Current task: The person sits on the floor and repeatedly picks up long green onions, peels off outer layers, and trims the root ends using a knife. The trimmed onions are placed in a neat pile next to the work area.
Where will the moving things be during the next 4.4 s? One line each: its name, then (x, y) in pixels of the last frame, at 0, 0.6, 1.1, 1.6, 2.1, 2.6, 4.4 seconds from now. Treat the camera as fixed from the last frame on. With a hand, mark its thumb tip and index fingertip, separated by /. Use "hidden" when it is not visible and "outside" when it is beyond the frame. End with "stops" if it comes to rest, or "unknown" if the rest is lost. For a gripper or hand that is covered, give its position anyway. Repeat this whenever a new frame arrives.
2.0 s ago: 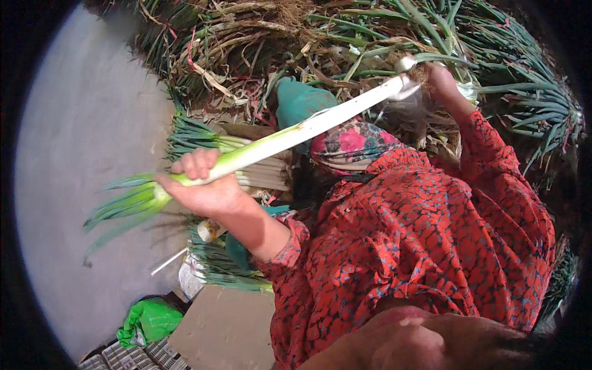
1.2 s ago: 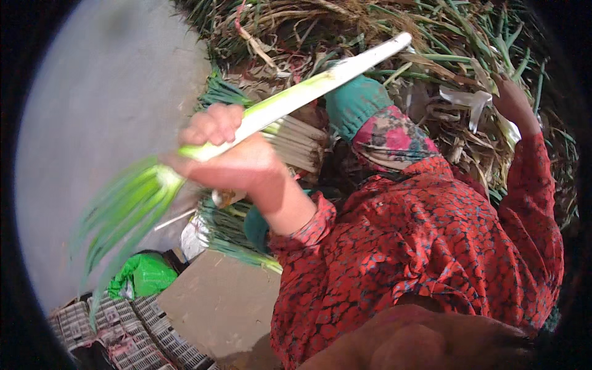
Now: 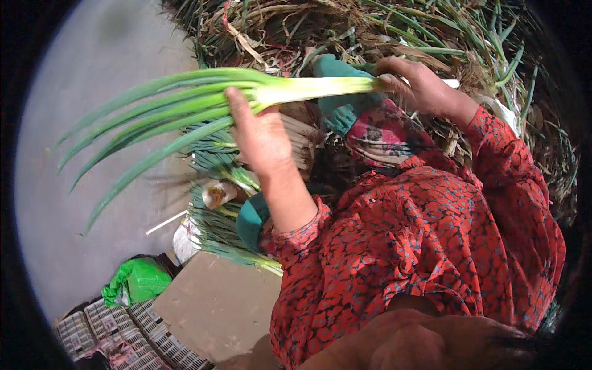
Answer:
long green onion: (282, 90) (308, 75) (290, 91) (282, 124) (279, 102) (270, 131) (207, 117)
outer onion leaf with white sheath: hidden (324, 37) (452, 61) (525, 110) (465, 85) (472, 93) hidden
left hand: (228, 95)/(234, 76) (270, 65)/(276, 46) (187, 112)/(211, 85) (144, 158)/(156, 145) (145, 143)/(158, 123) (158, 139)/(184, 151) (230, 133)/(236, 133)
right hand: (384, 81)/(377, 66) (325, 48)/(320, 49) (451, 52)/(451, 42) (542, 102)/(545, 104) (436, 101)/(434, 84) (488, 92)/(487, 88) (266, 125)/(271, 130)

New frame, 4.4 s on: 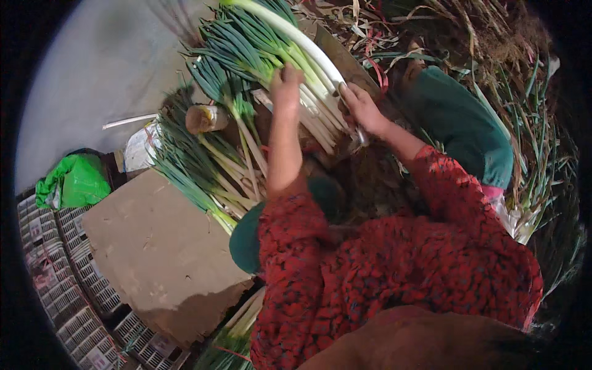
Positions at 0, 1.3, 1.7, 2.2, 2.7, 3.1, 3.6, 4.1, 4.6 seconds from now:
long green onion: (287, 31) (325, 53) (316, 45) stops
thick long green onion: hidden hidden hidden hidden outside outside outside (508, 81) (526, 185)
left hand: (289, 68)/(292, 71) (368, 124)/(362, 124) (367, 128)/(365, 126) (365, 122)/(356, 117) (362, 173)/(359, 152) (361, 144)/(358, 127) (398, 170)/(396, 149) (392, 199)/(385, 179) (473, 86)/(485, 100)
right hand: (340, 90)/(337, 98) (354, 96)/(353, 78) (354, 99)/(353, 87) (371, 82)/(370, 76) (464, 45)/(466, 39) (455, 31)/(463, 28) (485, 68)/(493, 65) (528, 179)/(535, 175) (507, 273)/(519, 263)

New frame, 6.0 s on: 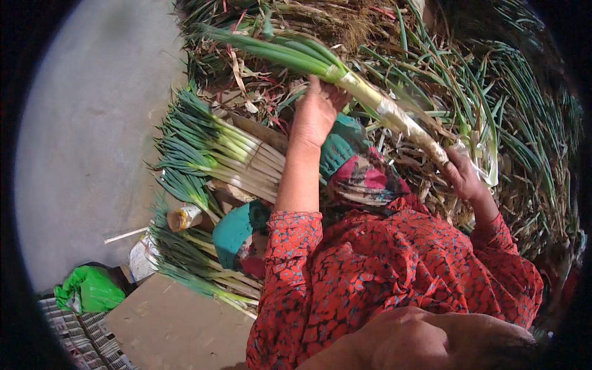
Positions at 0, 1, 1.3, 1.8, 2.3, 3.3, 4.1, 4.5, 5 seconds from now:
thick long green onion: (363, 92) (348, 118) (310, 136) (273, 179) (242, 167) (250, 176) (232, 192) (215, 130) (238, 125)
withered outer onion leaf with sheath: hidden (381, 90) (430, 112) (475, 166) hidden hidden hidden hidden hidden
left hand: (317, 78)/(338, 78) (305, 97)/(340, 96) (217, 132)/(265, 121) (144, 179)/(166, 182) (120, 188)/(139, 169) (210, 154)/(222, 161) (202, 178)/(212, 182) (210, 165)/(218, 163) (259, 170)/(246, 166)
right hand: (444, 162)/(438, 151) (382, 96)/(374, 100) (433, 112)/(433, 117) (518, 158)/(520, 157) (405, 181)/(393, 158) (397, 208)/(391, 192) (334, 190)/(315, 167) (245, 156)/(241, 143) (267, 146)/(271, 138)

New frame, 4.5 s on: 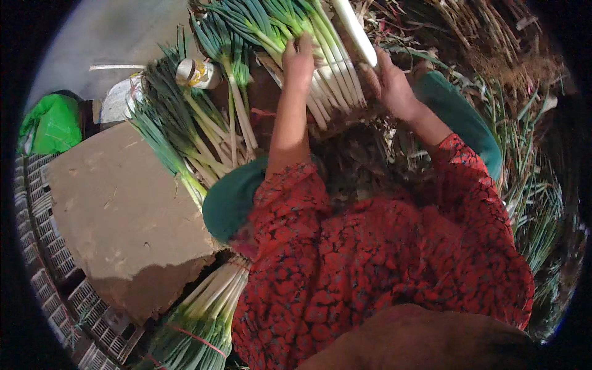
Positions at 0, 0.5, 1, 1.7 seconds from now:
thick long green onion: (344, 11) (338, 24) (335, 29) (335, 29)
thin dry leaf strip: (333, 63) (333, 63) (329, 61) (167, 115)
left hand: (307, 39)/(312, 44) (327, 80)/(315, 66) (311, 66)/(314, 70) (165, 114)/(173, 112)
right hand: (366, 69)/(372, 51) (354, 66)/(361, 63) (356, 73)/(363, 70) (363, 85)/(365, 72)

